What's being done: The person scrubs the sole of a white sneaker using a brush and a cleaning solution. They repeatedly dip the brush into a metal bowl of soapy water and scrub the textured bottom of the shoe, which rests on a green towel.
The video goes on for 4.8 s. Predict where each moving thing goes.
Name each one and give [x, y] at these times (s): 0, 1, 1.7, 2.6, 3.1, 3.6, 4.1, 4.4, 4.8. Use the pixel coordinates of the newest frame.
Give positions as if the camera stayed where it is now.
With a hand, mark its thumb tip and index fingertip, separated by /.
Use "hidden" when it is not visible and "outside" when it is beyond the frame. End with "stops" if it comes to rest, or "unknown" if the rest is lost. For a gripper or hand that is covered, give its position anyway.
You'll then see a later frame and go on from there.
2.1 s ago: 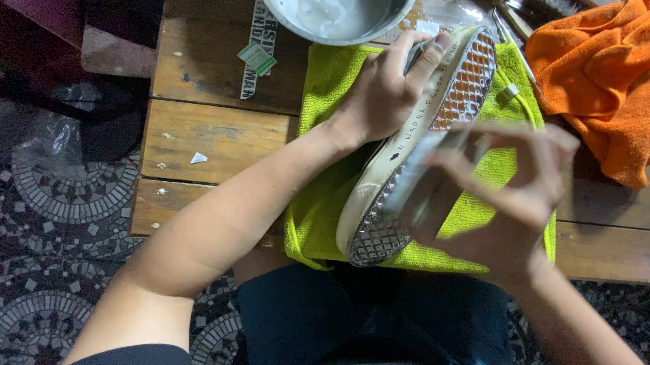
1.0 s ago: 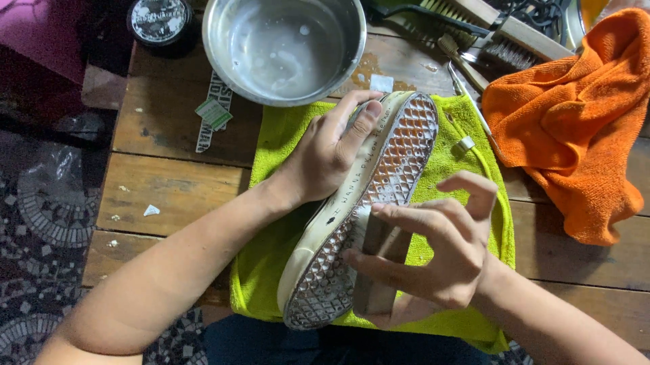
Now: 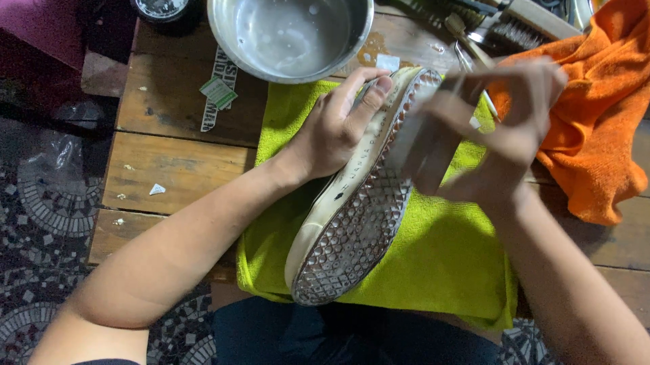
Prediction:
white sneaker with brown waffle sole: [366, 186] [360, 185] [357, 201] [358, 199] [360, 198] stops
wooden scrub brush with white bristles: [435, 137] [420, 134] [431, 141] [408, 196] [410, 191] [423, 150] [426, 149] [414, 187] [433, 162]
left hand: [387, 89]/[394, 88] [387, 82]/[398, 85] [386, 90]/[397, 106] [398, 86]/[401, 85] [398, 89]/[399, 90] stops
right hand: [476, 170]/[460, 100] [389, 184]/[424, 101] [397, 188]/[432, 127] [390, 215]/[404, 174] [392, 217]/[403, 175] [404, 184]/[421, 137] [416, 181]/[426, 129] [402, 217]/[414, 161] [416, 189]/[437, 138]

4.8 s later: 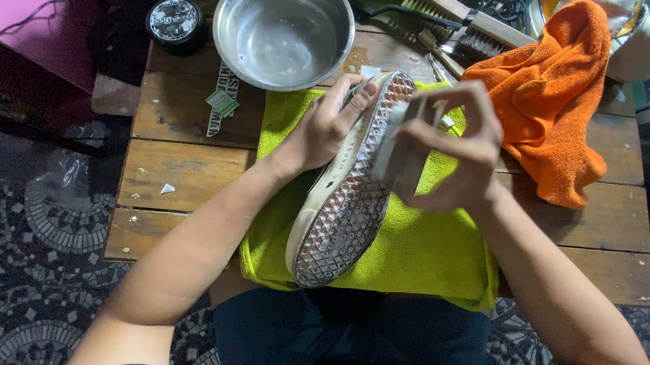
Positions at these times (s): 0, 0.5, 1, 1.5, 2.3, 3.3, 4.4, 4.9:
white sneaker with brown waffle sole: [350, 180] [350, 181] [353, 170] [349, 171] [356, 166] [356, 162] [351, 166] [354, 170]
wooden scrub brush with white bristles: [407, 147] [394, 176] [380, 200] [370, 195] [347, 237] [344, 228] [353, 199] [310, 267]
left hand: [370, 89]/[377, 93] [369, 89]/[375, 93] [363, 81]/[371, 85] [363, 81]/[373, 87] [359, 81]/[369, 86] [356, 84]/[367, 91] [357, 86]/[367, 89] [350, 89]/[364, 93]
right hand: [396, 173]/[408, 125] [383, 198]/[394, 145] [365, 231]/[370, 186] [357, 231]/[354, 176] [351, 248]/[327, 225] [338, 236]/[336, 237] [332, 230]/[333, 204] [310, 252]/[328, 230]

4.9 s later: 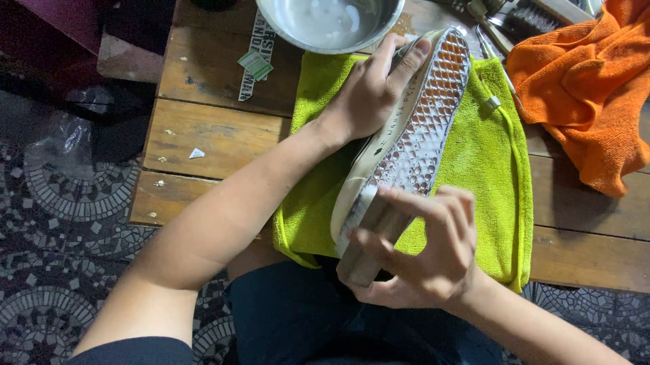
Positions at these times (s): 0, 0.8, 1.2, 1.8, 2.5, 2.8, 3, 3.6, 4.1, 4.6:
wooden scrub brush with white bristles: [372, 237] [408, 173] [429, 177] [423, 207] [416, 236] [447, 193] [446, 182] [473, 82] [464, 99] [442, 149]
left hand: [423, 48]/[418, 60] [425, 49]/[419, 60] [426, 49]/[422, 59] [431, 47]/[425, 60] [431, 48]/[423, 61] [432, 46]/[422, 59] [433, 45]/[423, 59] [434, 40]/[425, 54] stops
right hand: [374, 221]/[390, 200] [375, 201]/[388, 165] [404, 205]/[420, 167] [418, 216]/[425, 184] [429, 227]/[438, 223] [425, 212]/[436, 185] [442, 193]/[447, 153] [448, 121]/[461, 71] [451, 113]/[457, 74] [436, 137]/[454, 95]

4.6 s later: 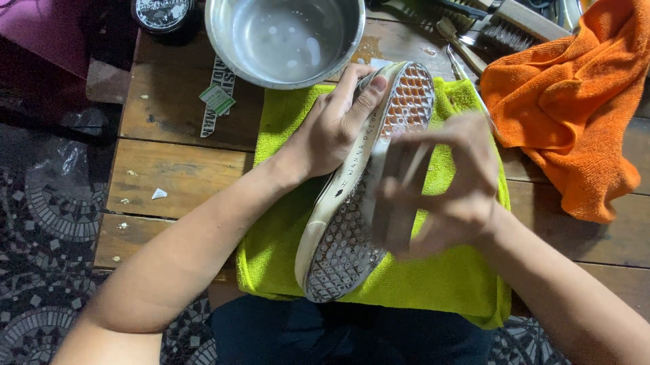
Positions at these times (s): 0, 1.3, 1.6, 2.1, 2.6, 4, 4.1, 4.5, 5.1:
wooden scrub brush with white bristles: [398, 196] [386, 214] [417, 142] [387, 200] [367, 251] [419, 141] [424, 118] [432, 108] [415, 165]
right hand: [391, 182]/[408, 138] [380, 201]/[399, 152] [392, 164]/[404, 132] [376, 210]/[373, 182] [363, 235]/[374, 188] [396, 175]/[404, 134] [408, 175]/[416, 118] [407, 127]/[414, 95] [405, 172]/[437, 112]

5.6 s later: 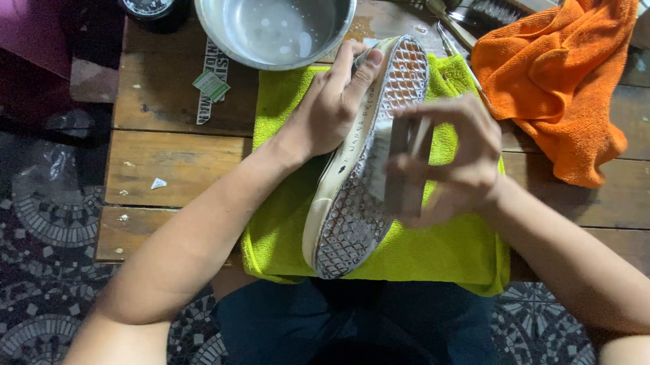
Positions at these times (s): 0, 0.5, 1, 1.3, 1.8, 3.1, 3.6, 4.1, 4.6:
wooden scrub brush with white bristles: [402, 164] [426, 102] [431, 87] [387, 192] [402, 155] [410, 111] [361, 222] [343, 250] [374, 204]
left hand: [375, 59]/[374, 73] [376, 62]/[376, 70] [376, 62]/[375, 70] [370, 62]/[372, 69] [365, 64]/[372, 72] [363, 61]/[372, 72] [367, 65]/[374, 52] [364, 60]/[370, 71] [364, 64]/[368, 74]
right hand: [391, 160]/[404, 126] [414, 133]/[419, 87] [404, 137]/[416, 84] [379, 198]/[390, 156] [368, 186]/[392, 136] [380, 151]/[398, 101] [370, 226]/[382, 175] [332, 271]/[345, 226] [369, 203]/[379, 162]

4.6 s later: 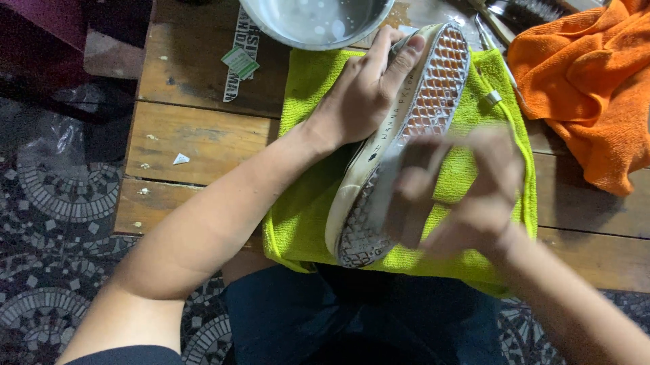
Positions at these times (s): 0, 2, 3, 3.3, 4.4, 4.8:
wooden scrub brush with white bristles: [409, 192] [355, 256] [475, 64] [432, 149] [466, 93] [476, 90]
left hand: [415, 43]/[409, 57] [414, 37]/[411, 56] [424, 37]/[418, 51] [423, 33]/[418, 50] [424, 37]/[415, 51] [429, 36]/[416, 53]
right hand: [404, 190]/[417, 149] [359, 251]/[361, 228] [472, 135]/[488, 76] [426, 139]/[446, 97] [437, 128]/[457, 79] [443, 143]/[519, 24]

